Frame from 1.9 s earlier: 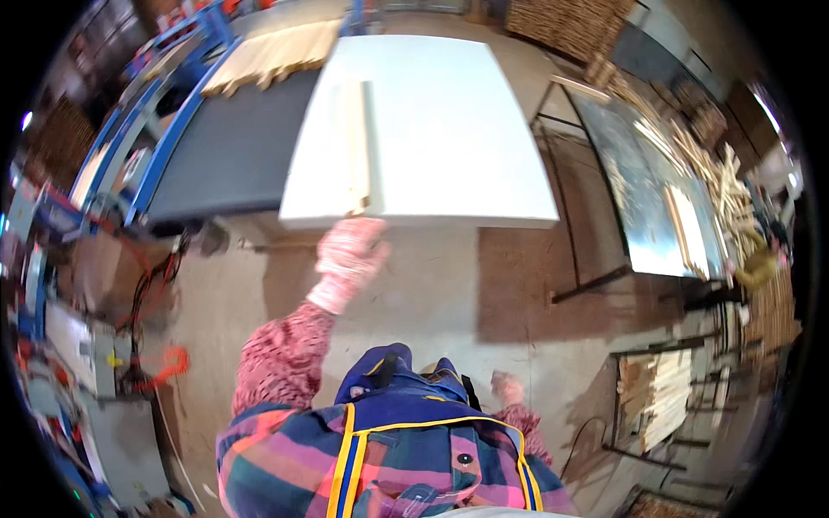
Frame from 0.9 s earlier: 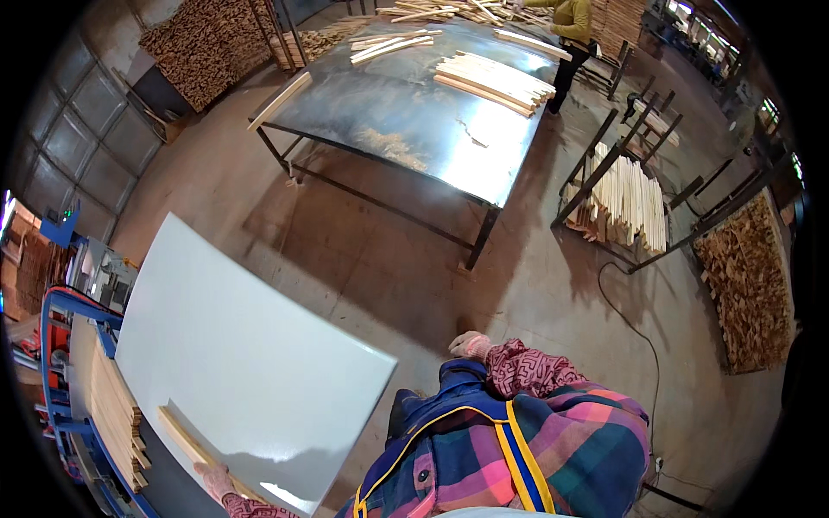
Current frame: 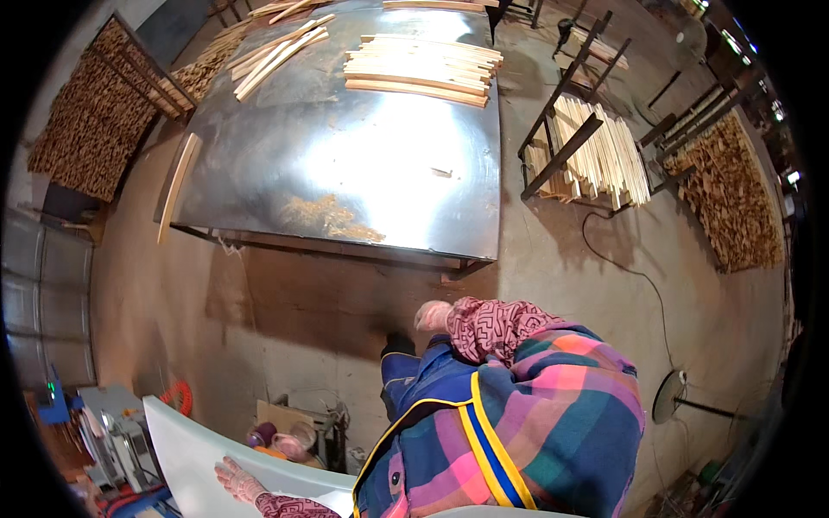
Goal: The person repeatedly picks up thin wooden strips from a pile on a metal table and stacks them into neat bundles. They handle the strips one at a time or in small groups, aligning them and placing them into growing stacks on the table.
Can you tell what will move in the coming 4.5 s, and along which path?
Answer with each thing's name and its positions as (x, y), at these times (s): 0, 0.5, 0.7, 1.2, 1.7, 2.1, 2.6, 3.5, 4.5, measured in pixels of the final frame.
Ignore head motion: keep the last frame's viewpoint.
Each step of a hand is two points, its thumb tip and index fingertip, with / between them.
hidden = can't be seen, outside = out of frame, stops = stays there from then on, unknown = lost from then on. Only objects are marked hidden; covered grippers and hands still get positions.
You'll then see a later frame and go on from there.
left hand: (230, 450)/(219, 461) (184, 410)/(168, 422) (175, 406)/(159, 417) (179, 413)/(184, 420) (141, 292)/(145, 292) (137, 244)/(140, 243) (151, 186)/(152, 188) (219, 52)/(220, 57) outside
right hand: (428, 321)/(428, 319) (348, 287)/(346, 288) (320, 277)/(319, 281) (190, 266)/(193, 266) (152, 276)/(157, 274) (153, 231)/(157, 232) (163, 129)/(166, 131) (261, 32)/(269, 33) (276, 14)/(283, 16)

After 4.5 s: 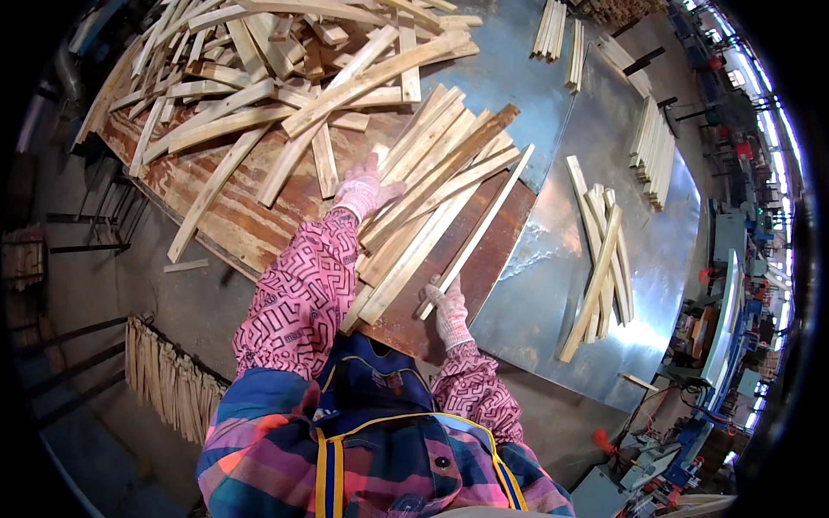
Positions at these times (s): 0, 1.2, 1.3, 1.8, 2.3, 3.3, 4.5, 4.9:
bundle of wooden strips: (427, 197) (453, 247) (466, 256) (459, 271) (448, 326) (483, 233) (215, 340) (189, 310)
left hand: (405, 189)/(373, 156) (440, 254)/(415, 225) (460, 274)/(435, 238) (462, 316)/(440, 277) (426, 380)/(407, 337) (412, 356)/(405, 289) (222, 416)/(212, 402) (146, 357)/(148, 345)
right hand: (435, 286)/(449, 270) (480, 274)/(488, 276) (488, 277)/(484, 279) (477, 305)/(485, 295) (463, 366)/(452, 360) (522, 342)/(508, 314) (167, 411)/(155, 395) (115, 343)/(111, 341)

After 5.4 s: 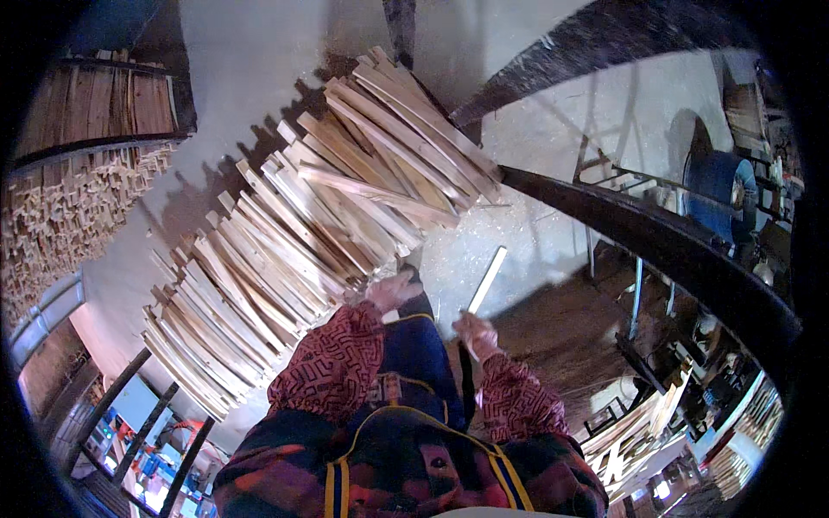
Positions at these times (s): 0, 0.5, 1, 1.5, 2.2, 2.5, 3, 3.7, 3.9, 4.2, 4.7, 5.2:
wooden strip: (357, 490) (357, 490) (357, 490) outside outside outside (482, 515) (489, 493) (477, 507) stops
wooden strip: hidden hidden (512, 502) (512, 502) (497, 507) (488, 514) outside (495, 498) (480, 508) stops
wooden strip: hidden hidden outside outside outside outside outside outside outside outside (469, 512) (471, 512)
left hand: (418, 281)/(411, 266) (364, 330)/(356, 312) (362, 359)/(370, 353) (497, 452)/(506, 442) (500, 478)/(502, 473) (484, 501)/(475, 493) (486, 505)/(479, 493) (483, 472)/(497, 464) (468, 491)/(481, 481) (468, 487)/(478, 478) (464, 489)/(485, 481) (471, 487)/(493, 486)
right hand: (454, 319)/(461, 306) (446, 361)/(454, 344) (430, 467)/(431, 458) (460, 499)/(460, 497) outside/(455, 512) outside (480, 492)/(474, 485) (451, 502)/(457, 495) (461, 490)/(462, 479) (425, 512)/outside (456, 491)/(457, 489) (430, 516)/outside

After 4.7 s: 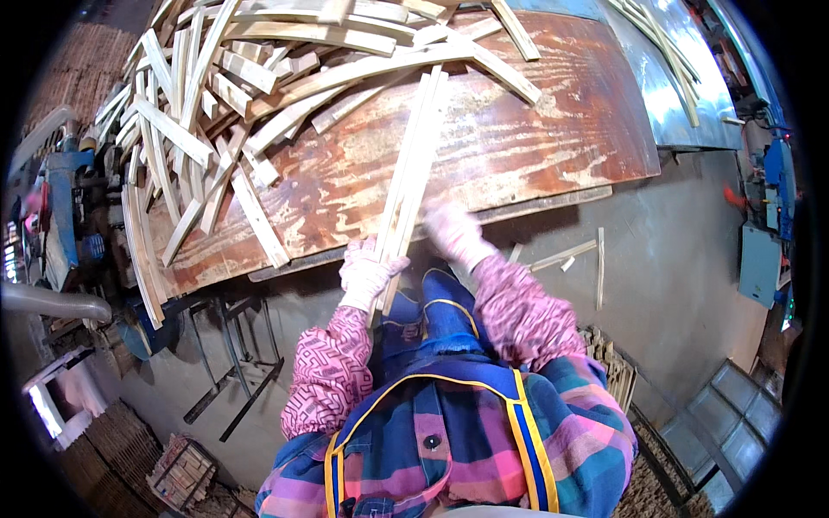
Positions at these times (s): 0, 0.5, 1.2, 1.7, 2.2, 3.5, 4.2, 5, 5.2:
wooden strip: (405, 188) (408, 150) (424, 147) hidden hidden hidden hidden hidden hidden
wooden strip: (398, 188) (399, 153) (415, 148) hidden hidden hidden hidden hidden hidden
wooden strip: (413, 188) (417, 145) (433, 149) hidden hidden hidden hidden hidden hidden
wooden strip: (421, 185) (423, 155) (439, 151) hidden hidden hidden hidden hidden hidden
wooden strip: (496, 67) (487, 62) (438, 160) hidden hidden hidden hidden hidden hidden
curved wooden strip: (356, 70) (356, 70) (356, 70) (362, 76) (518, 162) (321, 238) (239, 260) (198, 278) (201, 272)
curved wooden strip: (324, 101) (324, 101) (324, 101) (356, 90) (524, 201) (420, 173) stops
wooden strip: (259, 218) (259, 218) (259, 218) (259, 218) (259, 218) (259, 218) (248, 205) (236, 233) (191, 303)
left hand: (407, 268)/(374, 232) (397, 251)/(362, 215) (436, 223)/(399, 177) (418, 233)/(399, 189) (438, 206)/(412, 170) (318, 232)/(308, 207) (256, 317)/(250, 317) (227, 329)/(221, 323) (215, 334)/(204, 324)
right hand: (431, 225)/(431, 214) (522, 113)/(534, 89) (417, 267)/(425, 241) (391, 79)/(383, 66) (526, 148)/(512, 151) (393, 214)/(359, 198) (272, 250)/(290, 221) (320, 267)/(328, 245) (258, 240)/(251, 231)

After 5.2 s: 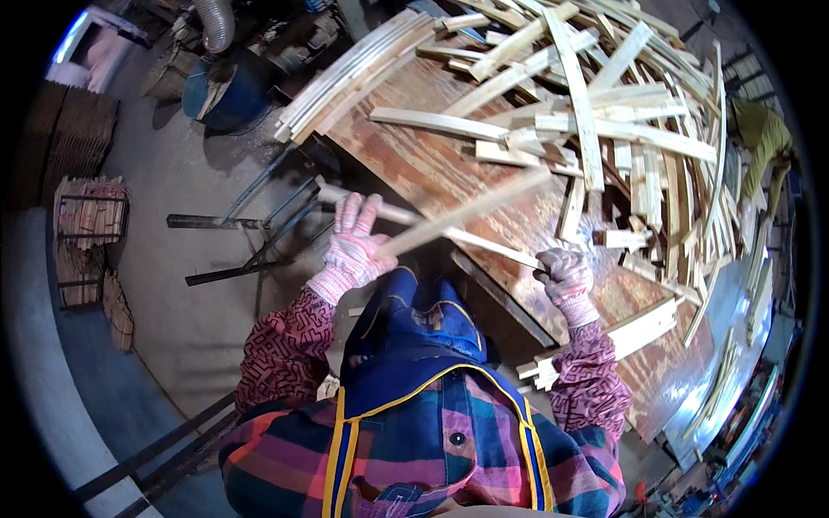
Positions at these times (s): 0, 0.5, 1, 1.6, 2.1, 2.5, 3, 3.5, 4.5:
curved wooden strip: (460, 214) (364, 83) (355, 69) (288, 31) (415, 141) (396, 140) (388, 107) (384, 120) (384, 120)
wooden strip: (427, 227) (330, 94) (348, 56) (348, 56) (348, 56) (348, 56) (348, 56) (348, 56) hidden
wooden strip: (438, 123) (438, 123) (454, 141) (491, 97) (543, 188) (449, 157) (403, 109) (426, 132) (404, 138)
wooden strip: (518, 74) (518, 74) (518, 74) (518, 74) (518, 74) (518, 74) (514, 70) (493, 95) (502, 134)
left hand: (389, 262)/(382, 237) (320, 139)/(309, 126) (326, 96)/(329, 96) (294, 96)/(289, 86) (410, 175)/(406, 163) (408, 167)/(402, 163) (369, 161)/(355, 144) (402, 179)/(390, 162) (486, 198)/(487, 188)
right hand: (536, 273)/(540, 261) (464, 129)/(483, 106) (461, 153)/(475, 135) (501, 43)/(496, 35) (594, 158)/(557, 140) (455, 132)/(460, 135) (464, 100)/(497, 110) (473, 141)/(468, 138) (573, 134)/(569, 148)

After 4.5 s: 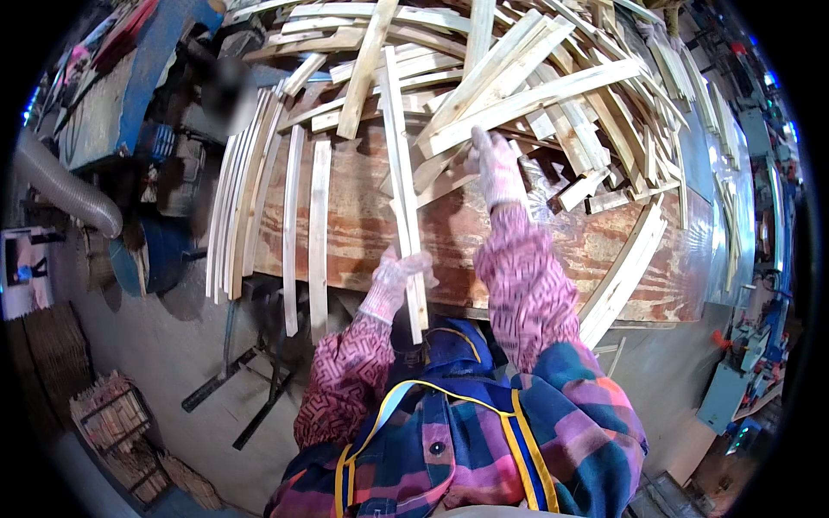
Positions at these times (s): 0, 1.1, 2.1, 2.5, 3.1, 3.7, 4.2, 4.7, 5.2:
wooden strip: (403, 194) (403, 182) (376, 213) (354, 258) stops
wooden strip: (473, 97) (394, 148) (386, 208) (369, 242) stops
wooden strip: (531, 101) (490, 75) (395, 203) (396, 176) (396, 176) (396, 176) (396, 176) (396, 176) hidden
wooden strip: (447, 185) (447, 185) (478, 209) (541, 263) (554, 273) (535, 283) (443, 195) (400, 216) (395, 231)
wooden strip: (481, 36) (481, 36) (481, 36) (480, 83) (476, 170) (447, 208) (363, 228) (313, 241) (308, 227)
left hand: (427, 259)/(422, 241) (413, 230)/(417, 228) (406, 265)/(365, 229) (480, 168)/(453, 128) (465, 211)/(478, 199) (456, 251)/(455, 233) (468, 291)/(457, 263) (335, 290)/(322, 289) (336, 268)/(298, 240)
right hand: (473, 130)/(476, 143) (427, 124)/(476, 103) (482, 195)/(496, 204) (542, 256)/(541, 250) (558, 256)/(550, 255) (530, 327)/(528, 324) (463, 255)/(464, 244) (492, 258)/(507, 234) (381, 220)/(387, 213)

